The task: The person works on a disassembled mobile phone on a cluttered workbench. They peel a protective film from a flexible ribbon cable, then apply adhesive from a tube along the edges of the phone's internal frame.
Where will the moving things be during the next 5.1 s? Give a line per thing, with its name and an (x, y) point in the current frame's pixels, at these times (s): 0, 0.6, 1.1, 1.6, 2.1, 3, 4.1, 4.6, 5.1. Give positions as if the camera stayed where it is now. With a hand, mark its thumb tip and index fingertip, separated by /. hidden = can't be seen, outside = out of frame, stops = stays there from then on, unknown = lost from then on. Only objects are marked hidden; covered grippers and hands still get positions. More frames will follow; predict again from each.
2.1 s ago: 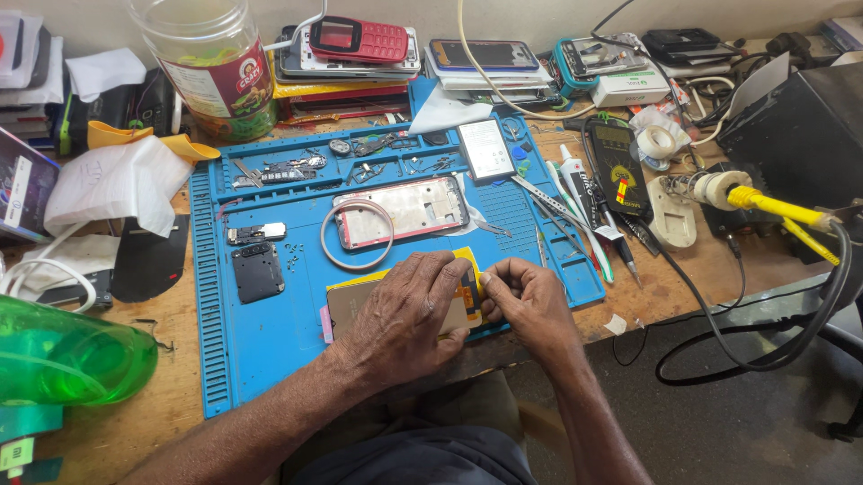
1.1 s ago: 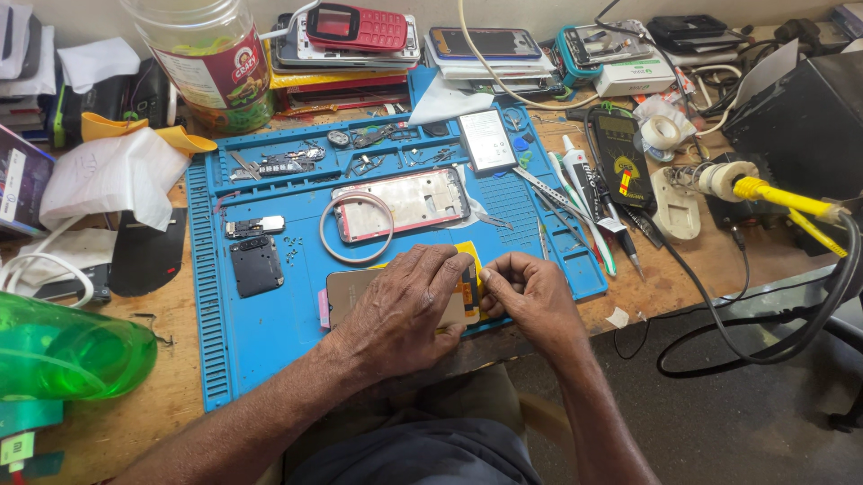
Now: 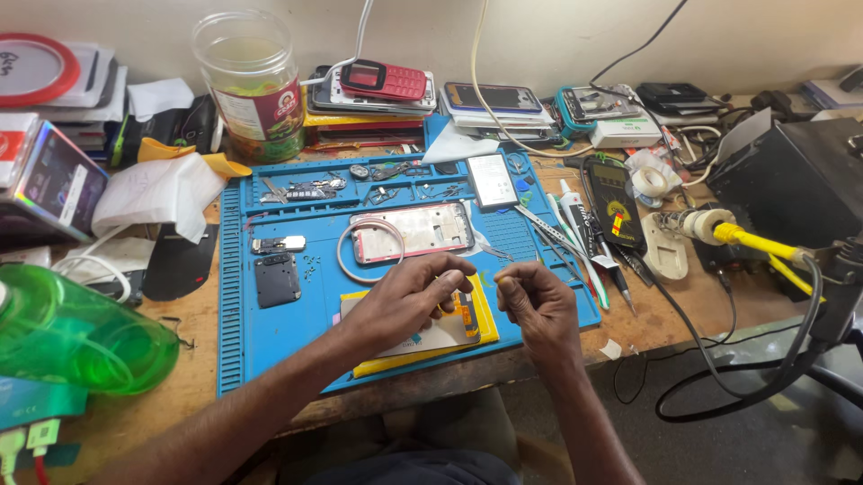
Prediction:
left hand: (458, 278)/(472, 276) (487, 284)/(491, 275) (477, 287)/(476, 283) (471, 287)/(469, 286) (469, 286)/(468, 284) (466, 287)/(464, 284) (469, 282)/(466, 282) (459, 276)/(457, 263) (450, 337)/(463, 259)
right hand: (503, 284)/(497, 282) (496, 305)/(499, 300) (485, 320)/(485, 308) (485, 329)/(481, 311) (487, 331)/(481, 313) (491, 342)/(473, 317) (488, 343)/(478, 318) (484, 340)/(474, 310) (467, 325)/(466, 288)

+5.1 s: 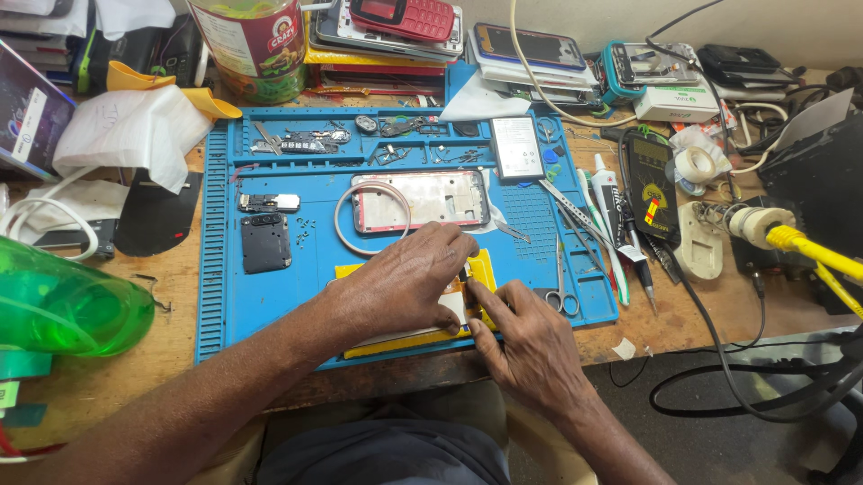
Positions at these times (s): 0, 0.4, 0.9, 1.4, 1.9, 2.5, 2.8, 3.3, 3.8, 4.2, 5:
phone display panel with orange ribbon cable: (406, 300) (406, 300) (408, 299) (410, 285) (412, 309) (464, 204) (453, 218) (447, 232) (439, 236) stops
small thin metal blade: (515, 233) (515, 233) (515, 233) (515, 233) (515, 233) (515, 233) (515, 233) (532, 223) (551, 212) (569, 202) hidden
left hand: (453, 337)/(475, 252) (452, 337)/(471, 254) (451, 332)/(471, 253) (452, 321)/(459, 256) (461, 310)/(473, 278) (465, 160)/(467, 130) (464, 185)/(462, 141) (456, 170)/(456, 165) (462, 175)/(462, 166) stops
right hand: (473, 324)/(475, 283) (482, 343)/(477, 301) (481, 346)/(482, 302) (506, 334)/(505, 301) (515, 303)/(504, 293) (603, 266)/(595, 247) (596, 231)/(588, 218) (525, 218)/(521, 217) (521, 215)/(516, 208) (550, 203)/(552, 176) (499, 174)/(503, 156)

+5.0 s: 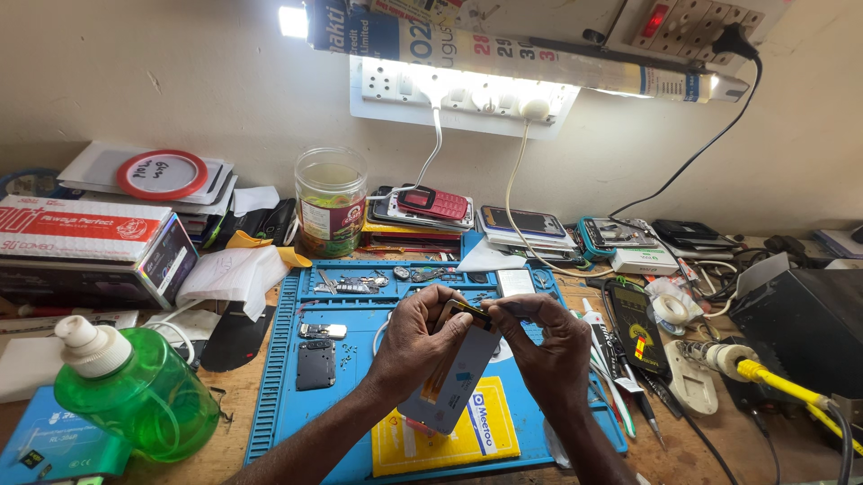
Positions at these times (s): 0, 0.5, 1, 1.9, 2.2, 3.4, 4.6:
right hand: (494, 316)/(496, 304) (487, 316)/(493, 305) (485, 313)/(489, 303) stops

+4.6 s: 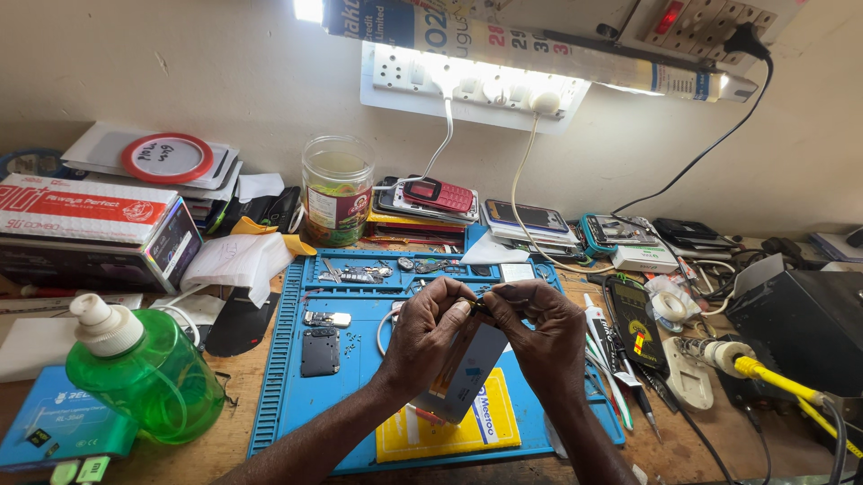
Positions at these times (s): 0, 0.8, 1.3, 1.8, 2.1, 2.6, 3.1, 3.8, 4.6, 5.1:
small thin metal blade: hidden hidden (522, 308) (525, 310) (529, 311) (534, 317) (535, 319) (521, 305) (538, 317) (539, 319)
left hand: (466, 303)/(474, 306) (465, 303)/(475, 306) (463, 303)/(473, 306) (474, 309)/(473, 305) (473, 310)/(472, 306) (473, 310)/(472, 306) (472, 309)/(471, 305) (464, 304)/(471, 302) (467, 305)/(472, 302) (487, 324)/(481, 307)
right hand: (490, 303)/(493, 295) (491, 308)/(494, 296) (501, 313)/(507, 303) (507, 315)/(513, 305) (512, 318)/(516, 307) (519, 321)/(525, 311) (524, 323)/(527, 314) (517, 314)/(522, 306) (521, 323)/(527, 314) (521, 323)/(527, 320)

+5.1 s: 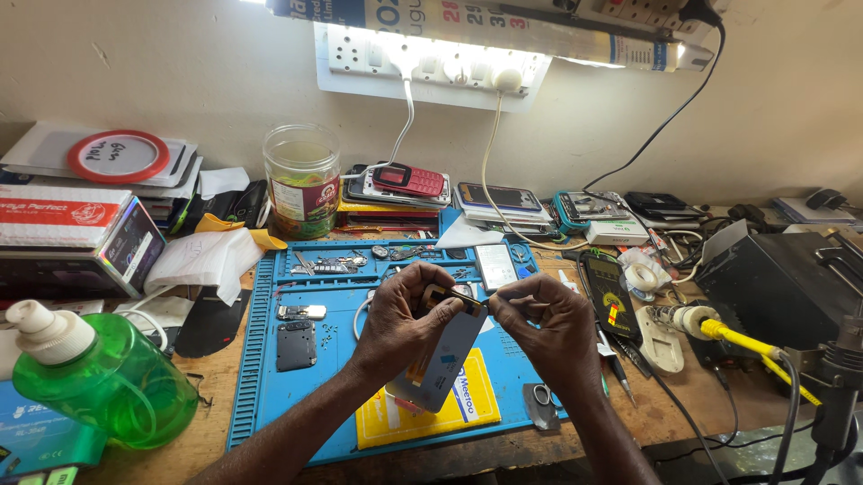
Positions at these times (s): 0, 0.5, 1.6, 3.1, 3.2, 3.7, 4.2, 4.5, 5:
phone display panel with orange ribbon cable: (436, 350) (437, 349) (441, 351) (415, 374) stops
left hand: (461, 308)/(454, 291) (461, 308)/(457, 290) (453, 292)/(457, 289) (460, 412)/(470, 338) (462, 413)/(473, 339) (460, 406)/(469, 334) (458, 399)/(462, 330) (458, 399)/(464, 330) (460, 403)/(469, 332)
right hand: (495, 304)/(501, 301) (494, 304)/(501, 296) (500, 300)/(505, 288) (475, 368)/(471, 376) (478, 361)/(474, 368) (478, 368)/(476, 375) (478, 390)/(478, 398) (487, 377)/(479, 381) (480, 377)/(480, 385)

